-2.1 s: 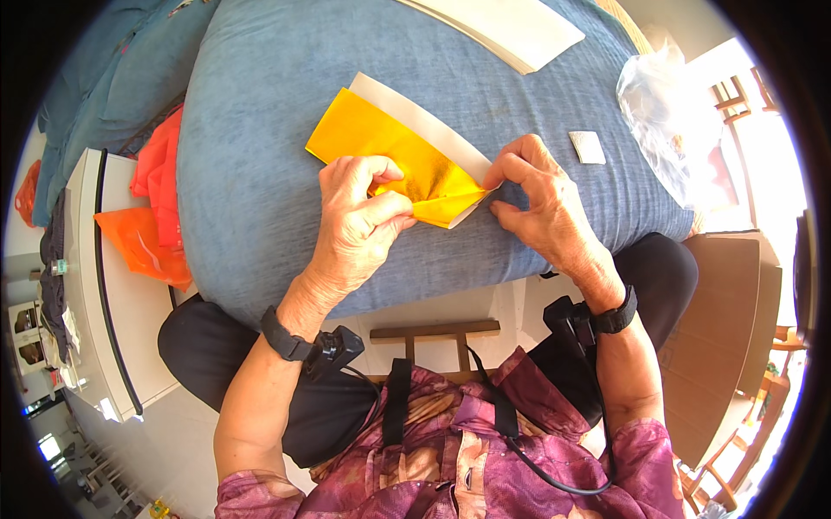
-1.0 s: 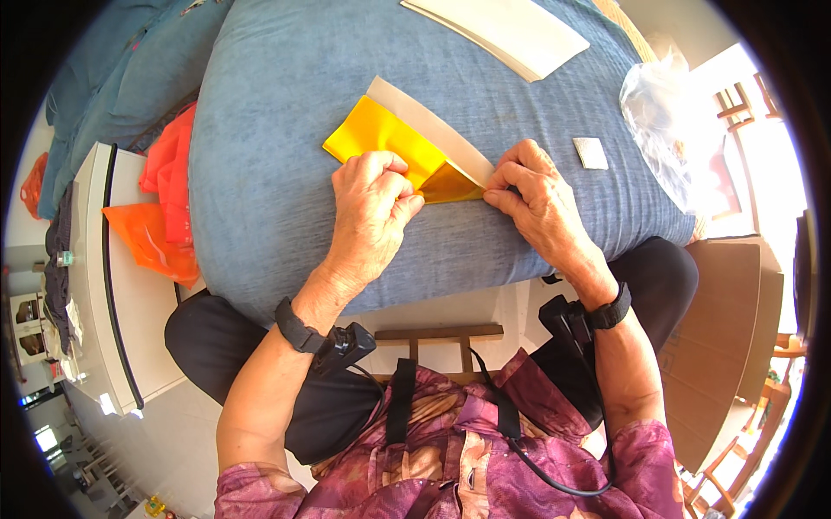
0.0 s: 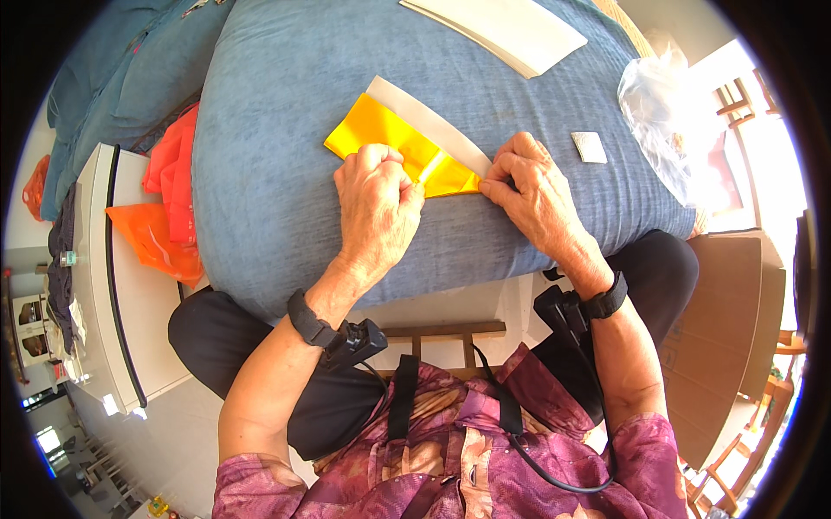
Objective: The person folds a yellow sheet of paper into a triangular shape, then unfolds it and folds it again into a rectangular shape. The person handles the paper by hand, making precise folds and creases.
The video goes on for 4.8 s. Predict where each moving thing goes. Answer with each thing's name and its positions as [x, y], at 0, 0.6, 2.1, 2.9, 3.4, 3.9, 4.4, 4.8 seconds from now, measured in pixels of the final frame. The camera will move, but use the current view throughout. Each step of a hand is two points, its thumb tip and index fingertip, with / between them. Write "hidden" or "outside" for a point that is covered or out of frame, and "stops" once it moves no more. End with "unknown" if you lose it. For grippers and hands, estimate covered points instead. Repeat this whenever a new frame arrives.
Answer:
right hand: [489, 183]/[504, 186] [488, 183]/[502, 186] [461, 214]/[450, 169] [432, 246]/[436, 174] unknown

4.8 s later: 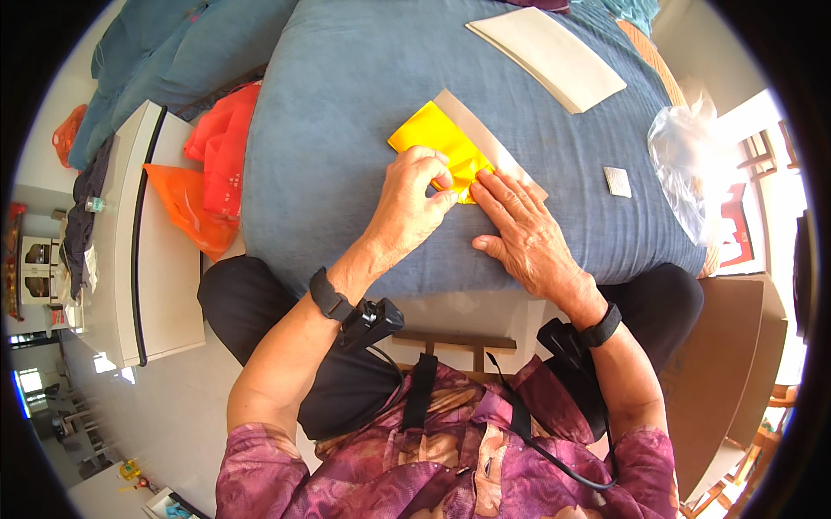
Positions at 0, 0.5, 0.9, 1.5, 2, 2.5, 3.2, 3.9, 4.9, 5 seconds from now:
yellow foil paper sheet with white backing: [460, 152] [461, 146] [463, 150] [468, 150] [470, 145] [469, 144] [468, 149] [473, 148] [480, 145] [480, 144]
left hand: [449, 193]/[441, 186] [414, 163]/[400, 141] [418, 170]/[395, 149] [425, 169]/[423, 159] [426, 161]/[426, 157] [425, 163]/[416, 155] [421, 184]/[433, 167] [435, 192]/[442, 183] [437, 186]/[438, 177] [438, 184]/[438, 178]

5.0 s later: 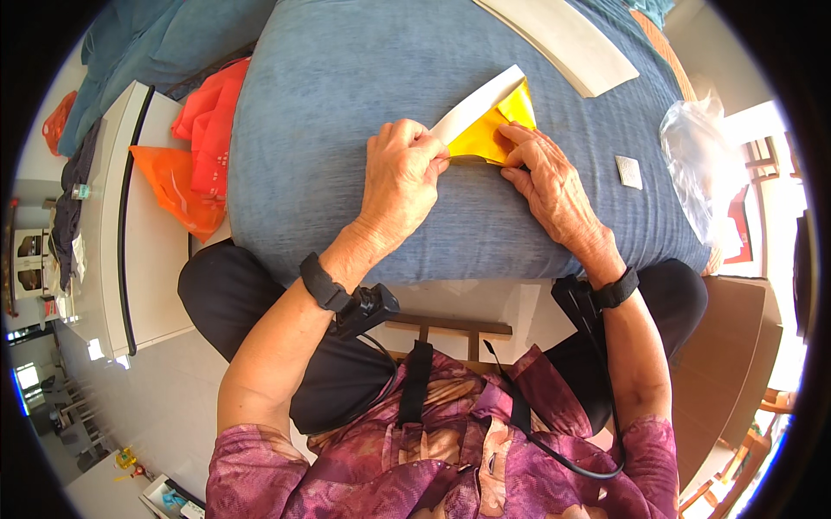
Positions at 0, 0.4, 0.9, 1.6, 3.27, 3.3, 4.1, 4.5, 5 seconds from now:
right hand: [505, 172]/[516, 158] [504, 170]/[519, 161] [504, 164]/[518, 161] [504, 161]/[514, 158] [506, 164]/[491, 136] [506, 164]/[491, 136] [505, 161]/[508, 139] [504, 162]/[519, 155] [507, 158]/[518, 155]

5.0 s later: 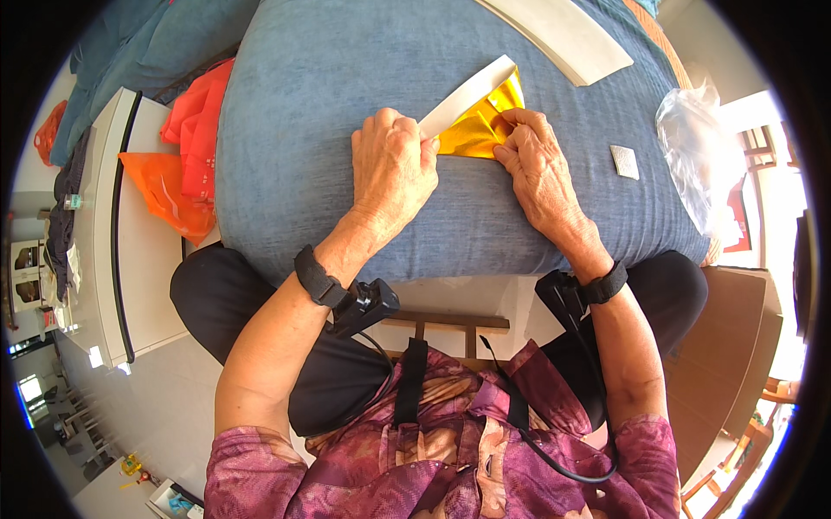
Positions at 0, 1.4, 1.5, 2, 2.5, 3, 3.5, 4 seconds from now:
yellow foil paper sheet with white backing: [479, 113] [477, 113] [476, 113] [472, 115] [467, 120] [465, 126] [465, 138] [464, 136]
left hand: [430, 145]/[415, 143] [413, 142]/[409, 131] [411, 141]/[408, 130] [401, 140]/[400, 120] [439, 171]/[442, 146] [427, 159]/[428, 142] [424, 162]/[430, 143] [428, 168]/[440, 147]
right hand: [498, 150]/[509, 146] [508, 157]/[480, 131] [508, 158]/[479, 131] [504, 154]/[480, 128] [499, 160]/[499, 119] [512, 142]/[504, 124] [507, 161]/[499, 140] [506, 155]/[499, 139]

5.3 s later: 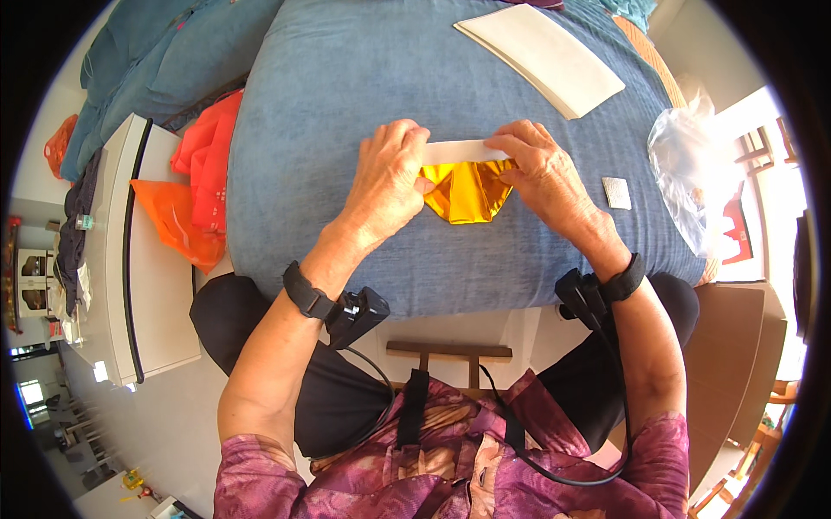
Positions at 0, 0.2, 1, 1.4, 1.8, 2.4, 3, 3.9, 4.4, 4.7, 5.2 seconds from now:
left hand: [422, 178]/[431, 137] [422, 180]/[425, 134] [422, 180]/[416, 162] [419, 179]/[420, 165] [409, 170]/[416, 162] [403, 175]/[415, 162] [398, 184]/[410, 176] [396, 185]/[407, 180] [400, 185]/[406, 183] [400, 186]/[406, 185] [398, 187]/[410, 176]
right hand: [504, 169]/[493, 147] [503, 170]/[493, 137] [503, 170]/[501, 161] [505, 173]/[499, 163] [506, 172]/[497, 160] [509, 174]/[498, 162] [510, 185]/[499, 164] [519, 168]/[517, 155] [522, 163]/[524, 158] [525, 166]/[525, 161] [531, 179]/[521, 161]

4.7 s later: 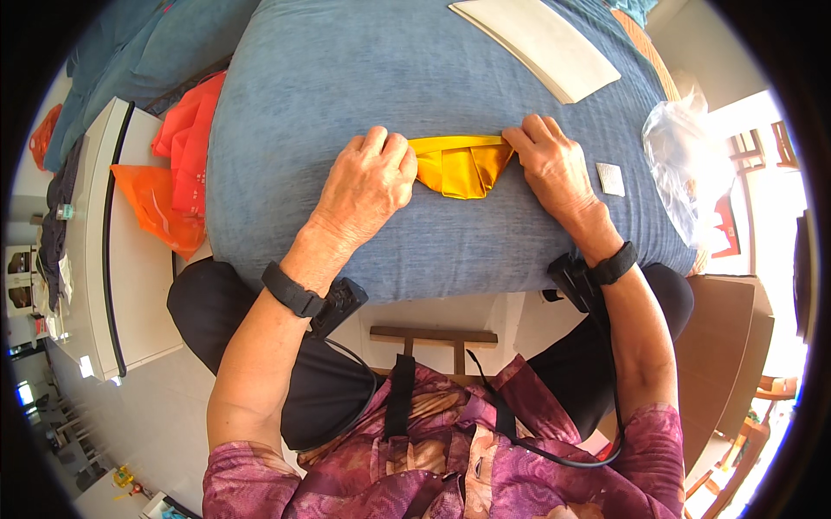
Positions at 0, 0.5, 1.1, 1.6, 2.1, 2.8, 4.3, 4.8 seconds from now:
yellow foil paper sheet with white backing: [458, 163] [458, 165] [459, 164] [451, 165] [449, 166] [449, 166] [450, 160] [468, 132]
left hand: [387, 164]/[393, 163] [385, 165]/[398, 154] [389, 173]/[399, 155] [391, 174]/[400, 154] [455, 198]/[444, 143] [441, 202]/[411, 138] [412, 183]/[406, 138] [403, 154]/[409, 138]
right hand: [517, 148]/[518, 142] [524, 161]/[514, 143] [531, 164]/[525, 140] [441, 228]/[450, 148] [438, 232]/[446, 146] [440, 230]/[446, 148] [480, 189]/[487, 138] [566, 102]/[517, 119]

